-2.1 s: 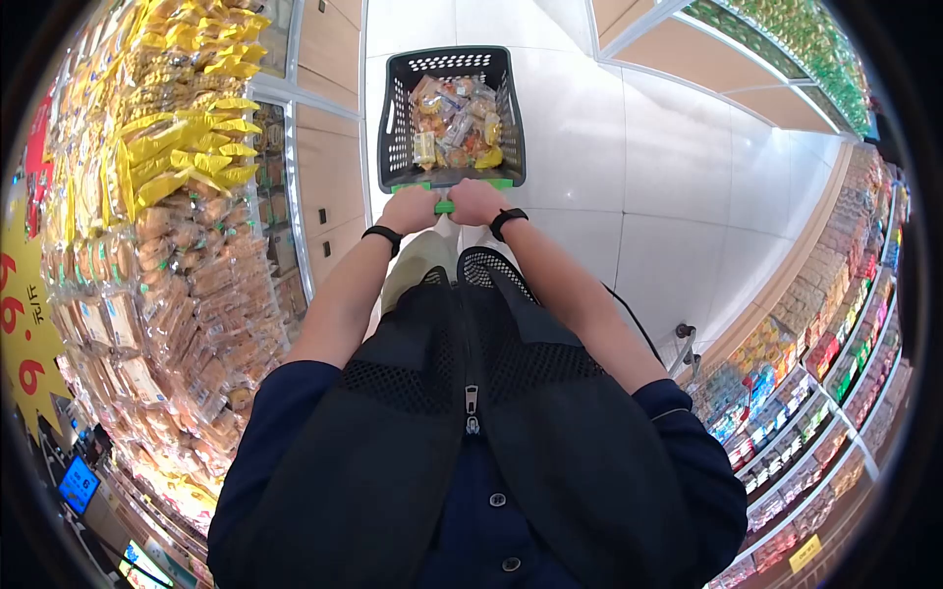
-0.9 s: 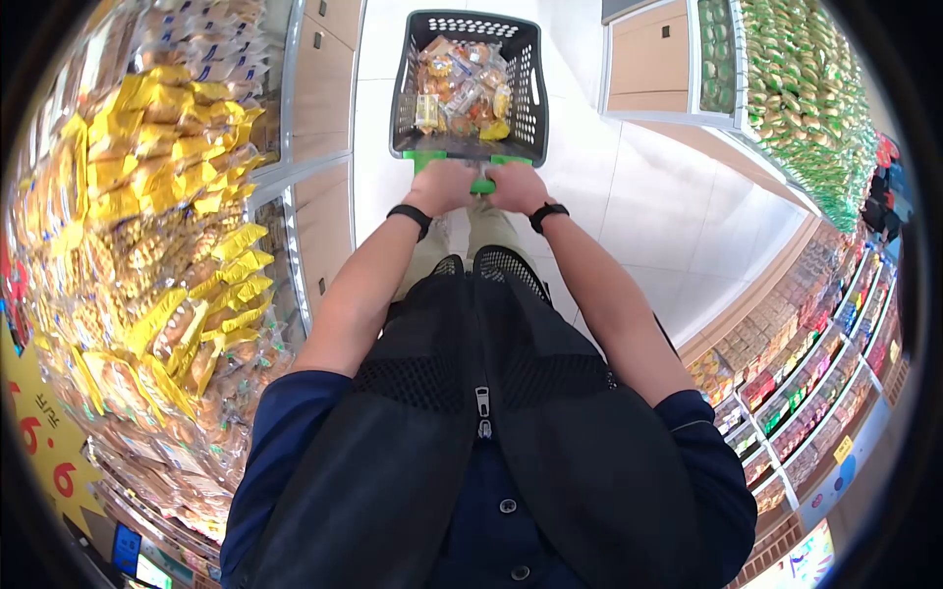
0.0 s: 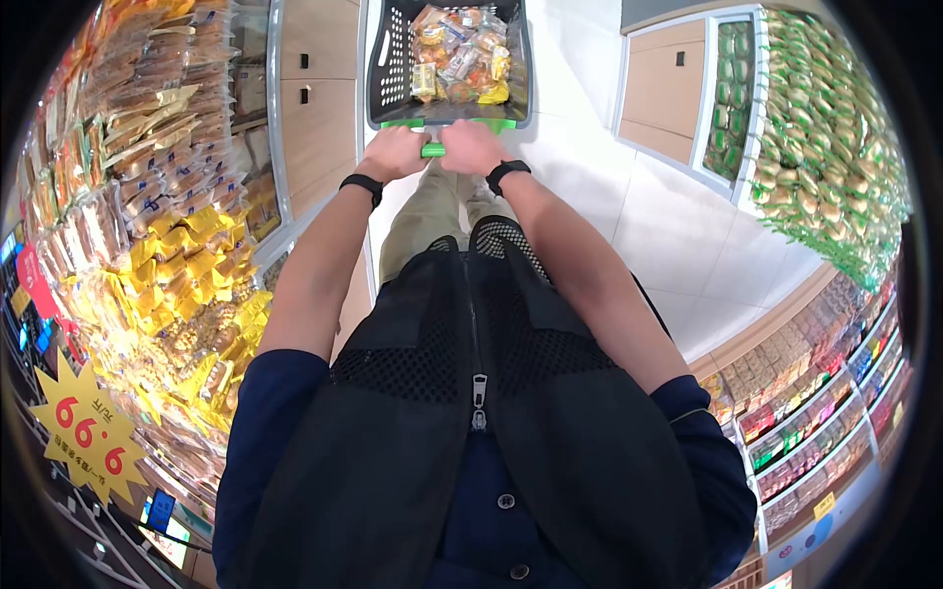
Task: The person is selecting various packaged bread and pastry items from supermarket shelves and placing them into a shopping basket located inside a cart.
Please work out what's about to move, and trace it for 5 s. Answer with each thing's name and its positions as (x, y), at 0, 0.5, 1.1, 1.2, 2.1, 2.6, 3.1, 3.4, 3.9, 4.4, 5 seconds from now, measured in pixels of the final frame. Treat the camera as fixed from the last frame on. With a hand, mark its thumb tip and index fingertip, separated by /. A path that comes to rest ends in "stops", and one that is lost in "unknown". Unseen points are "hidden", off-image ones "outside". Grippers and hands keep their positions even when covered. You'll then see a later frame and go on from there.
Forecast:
black wheeled shopping basket with green handle: (449, 62) outside outside outside outside hidden hidden hidden hidden hidden hidden
left hand: (428, 149)/(420, 146) (425, 36)/(420, 37) outside outside outside outside unknown
right hand: (449, 154)/(452, 148) (448, 37)/(454, 36) outside outside outside outside unknown

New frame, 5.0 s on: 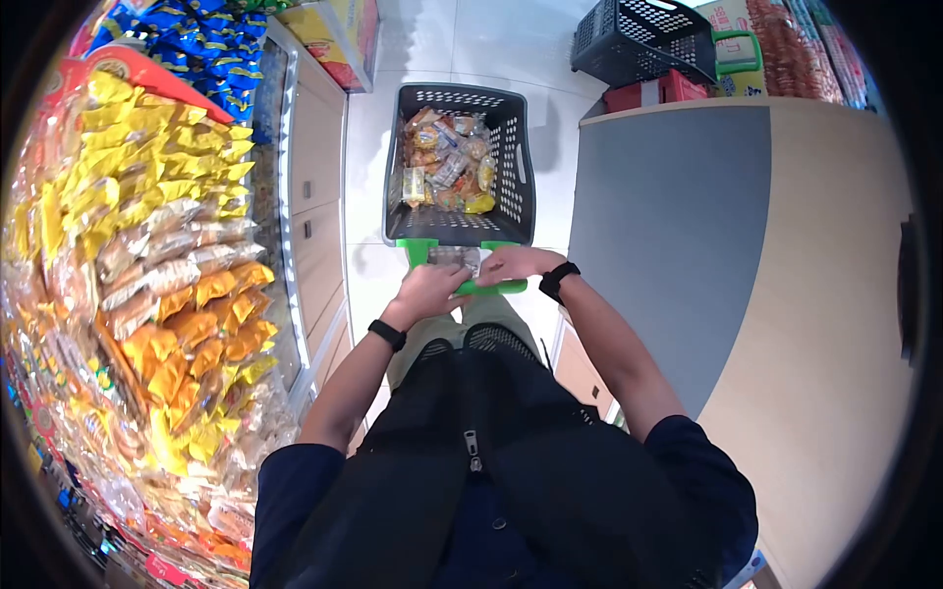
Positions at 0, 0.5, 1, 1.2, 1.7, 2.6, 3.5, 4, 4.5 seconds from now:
black wheeled shopping basket with green handle: (460, 168) (455, 140) (455, 143) (462, 140) (489, 136) (512, 254) (445, 281) (452, 360) (461, 406)
yellow cake packet with blue lettering: (486, 174) (486, 174) (481, 170) (474, 167) (436, 113) (385, 259) (345, 385) (341, 444) (375, 488)
left hand: (470, 294)/(464, 276) (473, 256)/(449, 252) (465, 245)/(454, 241) (470, 245)/(460, 242) (484, 252)/(470, 255) (389, 359)/(360, 348) (337, 486)/(317, 469) (346, 525)/(329, 513) (383, 552)/(373, 546)
right hand: (480, 277)/(488, 278) (455, 185)/(460, 190) (480, 165)/(476, 170) (471, 161)/(466, 164) (492, 116)/(491, 112) (455, 280)/(440, 266) (455, 332)/(459, 310) (444, 390)/(457, 373) (447, 431)/(460, 418)

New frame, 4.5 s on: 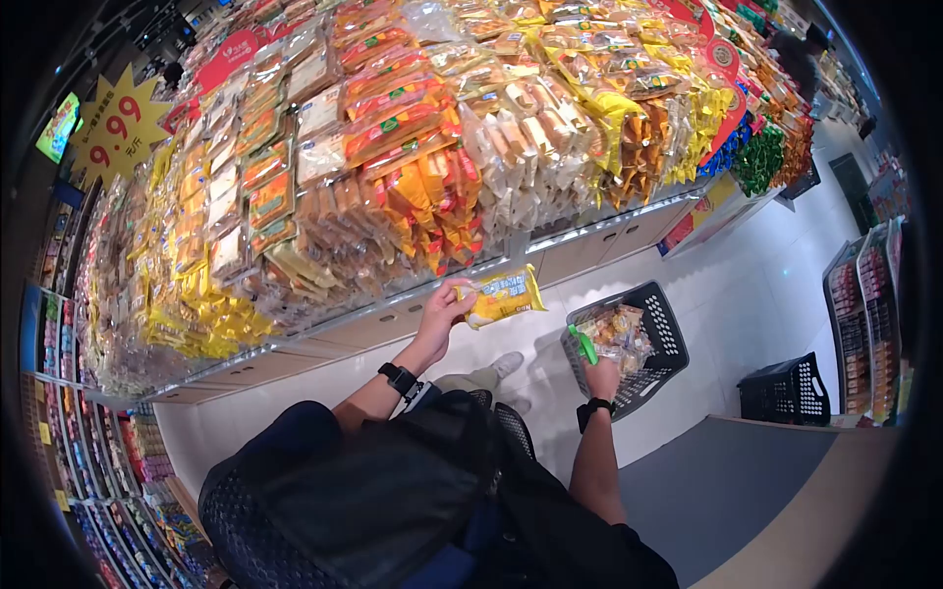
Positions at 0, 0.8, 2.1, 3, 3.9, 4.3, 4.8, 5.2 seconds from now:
black wheeled shopping basket with green handle: (625, 348) (486, 383) (300, 425) (229, 453) (174, 457) (166, 456) stops
yellow cake packet with blue lettering: (502, 296) (287, 330) (163, 397) (116, 420) (90, 404) (80, 389) (68, 360) (74, 357)
left hand: (472, 291)/(469, 279) (279, 318)/(286, 305) (160, 382)/(166, 374) (110, 406)/(115, 404) (88, 396)/(90, 393) (75, 386)/(77, 379) (61, 357)/(63, 351) (67, 352)/(64, 346)
right hand: (583, 356)/(596, 363) (466, 392)/(482, 397) (283, 435)/(297, 442) (220, 455)/(228, 458) (167, 453)/(173, 457) (159, 444)/(165, 449) stops

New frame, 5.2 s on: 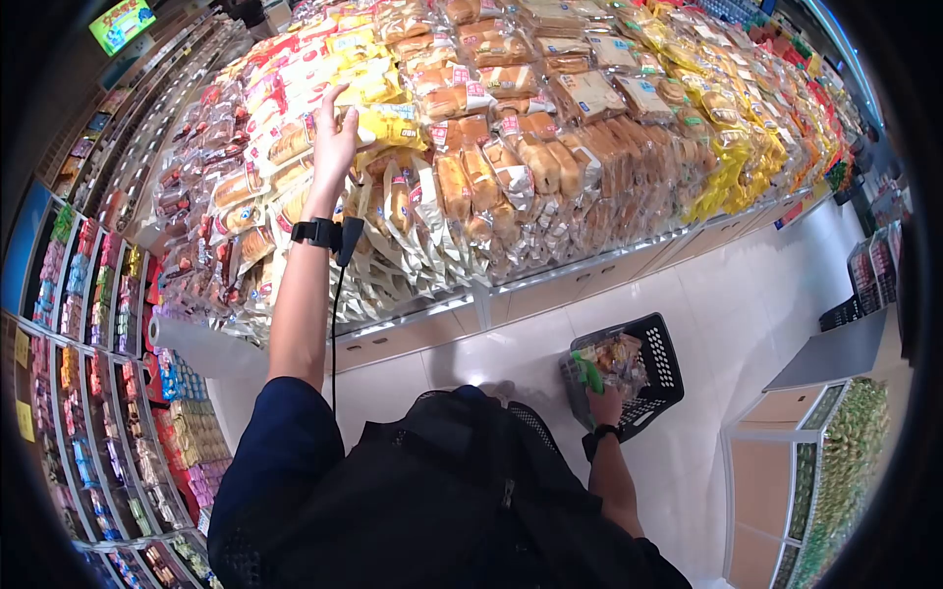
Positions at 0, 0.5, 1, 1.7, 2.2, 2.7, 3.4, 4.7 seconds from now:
black wheeled shopping basket with green handle: (623, 375) (620, 373) (624, 376) (623, 374) (618, 370) (627, 358) (697, 342) (756, 284)
yellow cake packet with blue lettering: (389, 128) (397, 164) (412, 169) (402, 166) (400, 163) (409, 150) hidden hidden
left hand: (354, 103)/(348, 82) (388, 175)/(381, 143) (399, 177)/(391, 139) (408, 177)/(416, 150) (421, 174)/(419, 163) (430, 164)/(437, 155) (646, 343)/(666, 328) (735, 304)/(733, 300)
right hand: (588, 384)/(598, 385) (586, 382)/(596, 384) (591, 386)/(600, 390) (591, 384)/(599, 384) (593, 380)/(600, 383) (605, 373)/(614, 375) (659, 359)/(660, 358) (753, 296)/(748, 303)

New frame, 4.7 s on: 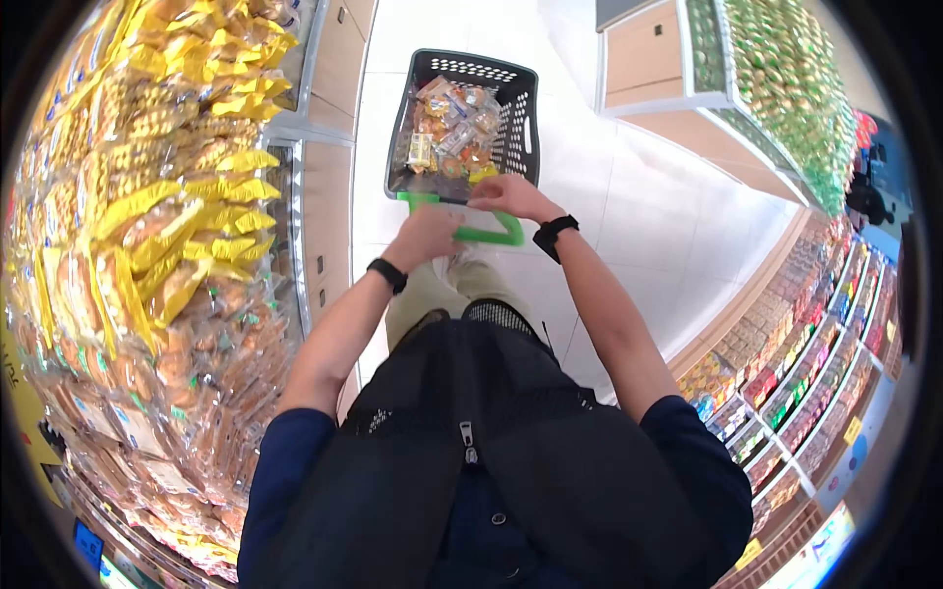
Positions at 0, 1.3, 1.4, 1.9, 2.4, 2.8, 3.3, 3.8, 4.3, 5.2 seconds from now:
black wheeled shopping basket with green handle: (464, 133) (465, 90) (467, 83) (484, 80) (508, 131) (446, 206) (446, 159) (530, 37) outside outside
yellow and clear packet with round pastry: (483, 174) (476, 137) (479, 125) (462, 99) (490, 148) (369, 256) (345, 265) (416, 69) outside outside
left hand: (459, 240)/(453, 226) (477, 175)/(460, 177) (480, 174)/(463, 177) (478, 197)/(475, 191) (450, 230)/(444, 200) (358, 275)/(341, 251) (334, 268)/(324, 246) (414, 48)/(394, 43) outside unknown
right hand: (473, 203)/(479, 194) (475, 136)/(477, 135) (476, 123)/(478, 126) (482, 95)/(468, 89) (504, 138)/(489, 118) (386, 238)/(375, 224) (458, 220)/(473, 211) (495, 96)/(501, 94) (503, 11)/(511, 12) outside

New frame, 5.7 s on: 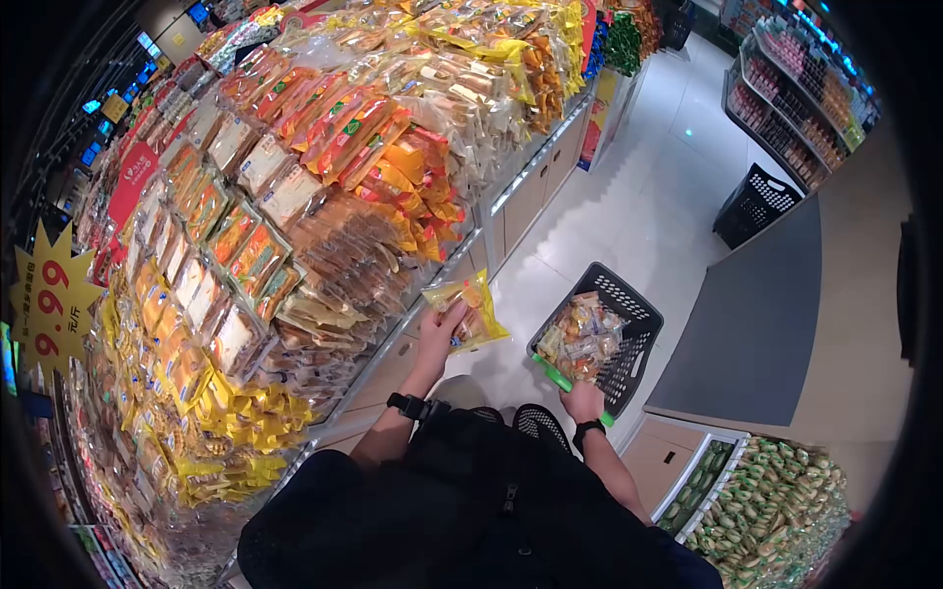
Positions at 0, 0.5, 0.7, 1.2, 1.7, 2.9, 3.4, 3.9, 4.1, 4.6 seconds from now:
black wheeled shopping basket with green handle: (597, 339) (609, 278) (610, 260) (653, 221) (673, 200) (665, 154) (680, 156) (681, 163) (684, 161) (647, 185)
yellow and clear packet with round pastry: (466, 311) (489, 232) (494, 206) (535, 176) (532, 128) (470, 39) (487, 37) stops
left hand: (461, 305)/(463, 301) (490, 208)/(487, 205) (492, 176)/(488, 175) (551, 141)/(542, 140) (577, 92)/(560, 92) (519, 13)/(503, 17) (551, 21)/(536, 8) (670, 132)/(663, 129) (670, 179)/(670, 168) (639, 223)/(642, 209)
right hand: (565, 388)/(576, 391) (600, 336)/(606, 337) (607, 320)/(611, 321) (645, 267)/(651, 267) (664, 236)/(669, 239) (670, 192)/(673, 195) (676, 192)/(679, 193) (684, 203)/(691, 204) (676, 208)/(682, 211) (648, 230)/(656, 236)

